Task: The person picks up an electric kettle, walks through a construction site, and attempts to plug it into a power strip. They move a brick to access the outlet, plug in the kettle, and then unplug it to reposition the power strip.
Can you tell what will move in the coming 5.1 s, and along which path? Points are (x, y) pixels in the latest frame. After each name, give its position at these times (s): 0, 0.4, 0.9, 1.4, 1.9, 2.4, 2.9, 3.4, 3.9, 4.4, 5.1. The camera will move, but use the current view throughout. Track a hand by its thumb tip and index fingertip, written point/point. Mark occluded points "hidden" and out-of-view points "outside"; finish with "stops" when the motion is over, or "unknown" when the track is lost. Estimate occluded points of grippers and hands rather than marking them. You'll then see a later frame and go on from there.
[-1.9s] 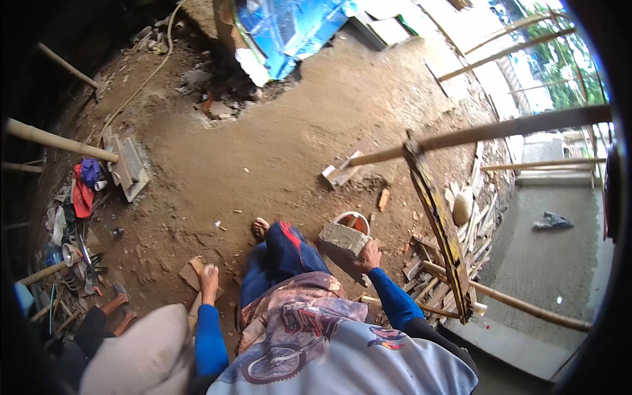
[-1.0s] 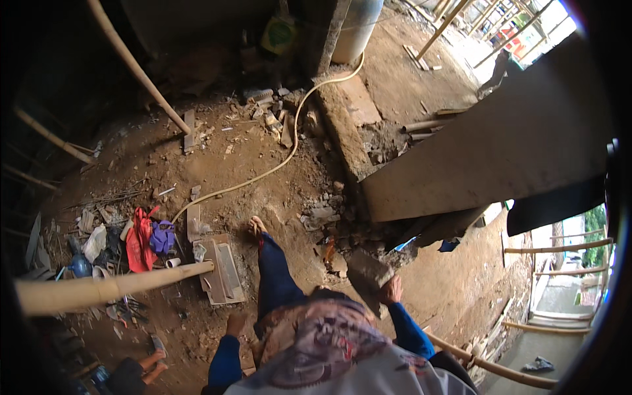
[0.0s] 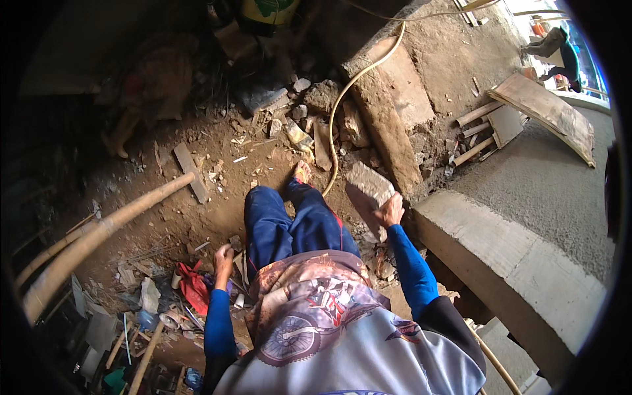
broken concrete slab: (367, 194) (350, 108) (316, 97) (321, 88) (315, 96) (348, 87) (364, 78) (363, 76) (364, 80) (368, 83) (373, 88)
yellow hose: (331, 128) (331, 128) (331, 128) (331, 128) (356, 101) (387, 114) (389, 112) (390, 112) (384, 112) (391, 113) (401, 129)
left hand: (232, 249)/(231, 247) (263, 144)/(260, 140) (285, 118)/(278, 122) (311, 115)/(310, 115) (300, 118)/(296, 120) (333, 102)/(320, 100) (354, 94)/(341, 87) (353, 88)/(343, 85) (354, 94)/(344, 90) (368, 103)/(355, 101) (363, 90)/(361, 92)
right hand: (373, 211)/(392, 195) (354, 128)/(375, 124) (331, 103)/(329, 107) (341, 90)/(334, 96) (348, 95)/(353, 103) (384, 103)/(383, 106) (387, 102)/(386, 105) (387, 103)/(390, 107) (383, 101)/(387, 102) (390, 103)/(389, 106) (399, 117)/(398, 117)

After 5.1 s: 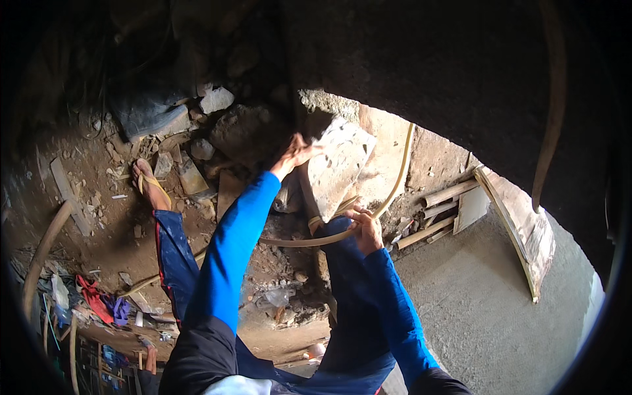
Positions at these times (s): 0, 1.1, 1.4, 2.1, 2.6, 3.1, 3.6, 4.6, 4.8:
broken concrete slab: (338, 163) (349, 140) (340, 137) stops
yellow hose: (352, 231) (348, 216) (339, 195) (287, 177) stops
round black kettle base with cord and plug: hidden hidden hidden hidden hidden hidden outside (63, 31) hidden
left hand: (318, 149)/(314, 144) (355, 171)/(352, 175) (248, 199)/(242, 187) (73, 120)/(76, 110) outside outside unknown
right hand: (358, 214)/(355, 206) (360, 198)/(355, 197) (362, 175)/(360, 183) (174, 275)/(190, 244) (187, 176)/(204, 165) (148, 52)/(158, 55) outside (72, 30)/(79, 25) unknown

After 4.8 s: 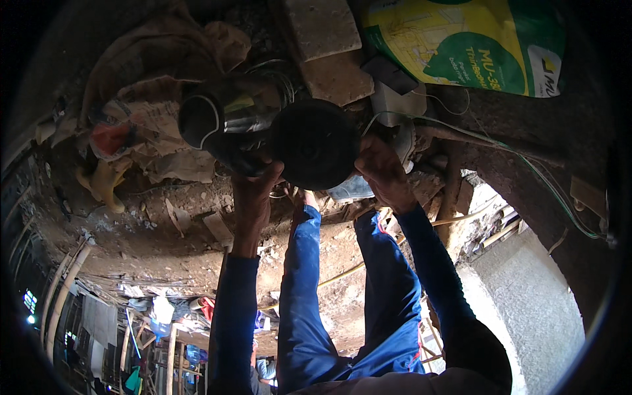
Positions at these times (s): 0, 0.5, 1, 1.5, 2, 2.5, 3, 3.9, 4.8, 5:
steel electric kettle: (229, 115) (196, 155) (197, 210) (202, 212) (206, 212) (210, 232) (327, 254) (422, 252) (460, 241) (470, 239)
round black kettle base with cord and plug: (314, 144) (267, 158) (257, 222) (261, 227) (264, 233) (269, 255) (357, 268) (409, 280) (445, 270) (454, 269)
white rectangular block: (322, 28) (322, 28) (313, 31) (307, 31) (301, 32) (358, 177) (453, 217) (474, 189) (468, 175) (468, 175)
left hand: (278, 164)/(266, 155) (247, 189)/(232, 184) (244, 245)/(231, 242) (250, 250)/(236, 249) (250, 256)/(235, 254) (256, 281)/(242, 271) (350, 293)/(340, 281) (416, 297)/(419, 290) (448, 285)/(452, 280) (455, 284)/(459, 278)
right hand: (360, 164)/(354, 148) (340, 73)/(357, 61) (306, 53)/(314, 44) (297, 50)/(313, 39) (288, 49)/(286, 49) (354, 199)/(345, 201) (444, 233)/(438, 226) (472, 211)/(470, 206) (468, 224)/(466, 218) (450, 277)/(455, 265)

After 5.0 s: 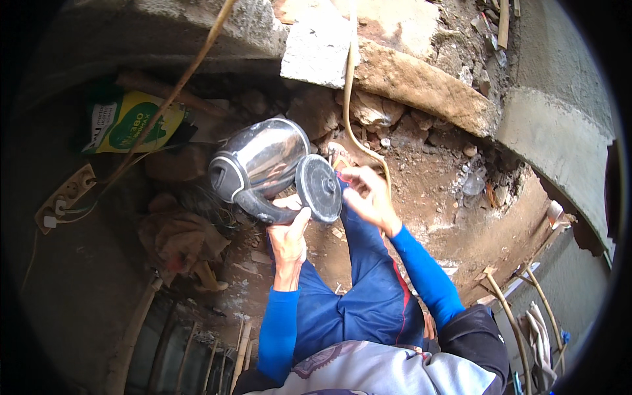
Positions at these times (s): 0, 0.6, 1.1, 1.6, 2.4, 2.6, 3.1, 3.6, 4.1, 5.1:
steel electric kettle: (259, 163) (301, 159) (257, 162) (250, 177) (309, 63) (324, 48) (331, 26) (324, 34) (321, 41) (307, 58)
round black kettle base with cord and plug: (319, 188) (344, 197) (348, 142) (314, 44) (311, 48) (310, 49) (309, 51) (309, 51) (309, 51) hidden
left hand: (308, 214)/(295, 207) (339, 220)/(333, 209) (296, 218)/(290, 213) (289, 226)/(285, 219) (339, 137)/(336, 138) (367, 117)/(365, 106) (320, 198)/(307, 184) (292, 241)/(283, 233) (331, 151)/(323, 140) (341, 101)/(316, 72)
right hand: (344, 192)/(346, 169) (350, 204)/(353, 191) (358, 153)/(365, 140) (317, 40)/(325, 29) (324, 125)/(334, 114) (338, 101)/(346, 94) (365, 40)/(370, 38) (356, 43)/(361, 39) (363, 47)/(361, 37) (342, 64)/(348, 56)

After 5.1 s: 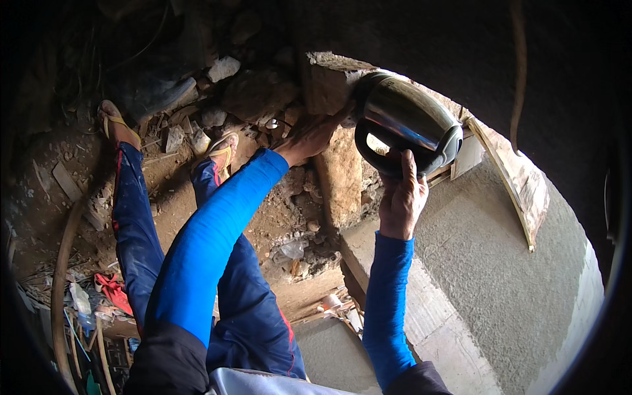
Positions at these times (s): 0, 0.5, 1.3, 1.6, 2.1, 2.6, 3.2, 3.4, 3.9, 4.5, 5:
steel electric kettle: (407, 120) (405, 119) (412, 120) (412, 122) (419, 125) (419, 125) (419, 125) (419, 125) (406, 116) (414, 126) (417, 122)
left hand: (325, 132)/(351, 102) (329, 126)/(346, 103) (270, 153)/(272, 138) (273, 139)/(277, 127) (315, 102)/(315, 89) (214, 18)/(215, 21) outside (290, 48)/(291, 18) outside outside outside
right hand: (413, 155)/(411, 149) (410, 140)/(409, 135) (400, 138)/(400, 135) (398, 137)/(397, 133) (257, 198)/(264, 172) (373, 91)/(402, 41) (283, 38)/(333, 34) (250, 47)/(310, 19) (393, 130)/(388, 139) (399, 106)/(391, 111) (394, 131)/(384, 137)

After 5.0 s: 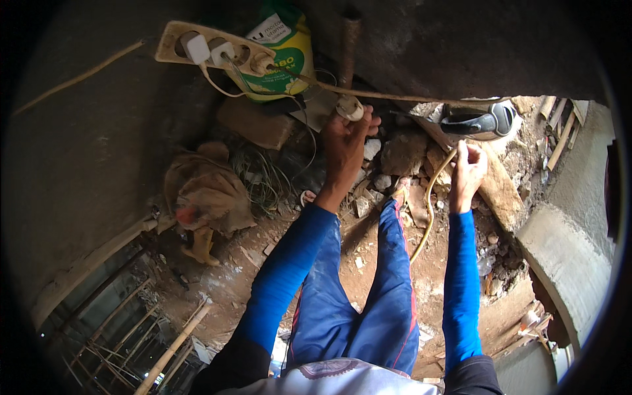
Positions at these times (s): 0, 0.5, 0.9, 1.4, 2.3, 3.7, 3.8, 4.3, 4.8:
beige power strip with cable: (215, 49) (215, 49) (215, 49) (230, 41) outside (266, 34) (270, 32) (317, 33) (354, 37)
left hand: (369, 114)/(367, 109) (352, 148)/(347, 142) (75, 80)/(79, 80) (66, 63)/(62, 64) unknown
right hand: (461, 140)/(461, 147) (391, 148)/(393, 140) (402, 160)/(404, 155) (406, 152)/(407, 142) (421, 143)/(423, 135) (390, 138)/(392, 131) (399, 143)/(399, 130) (408, 135)/(403, 131) (410, 142)/(402, 137)

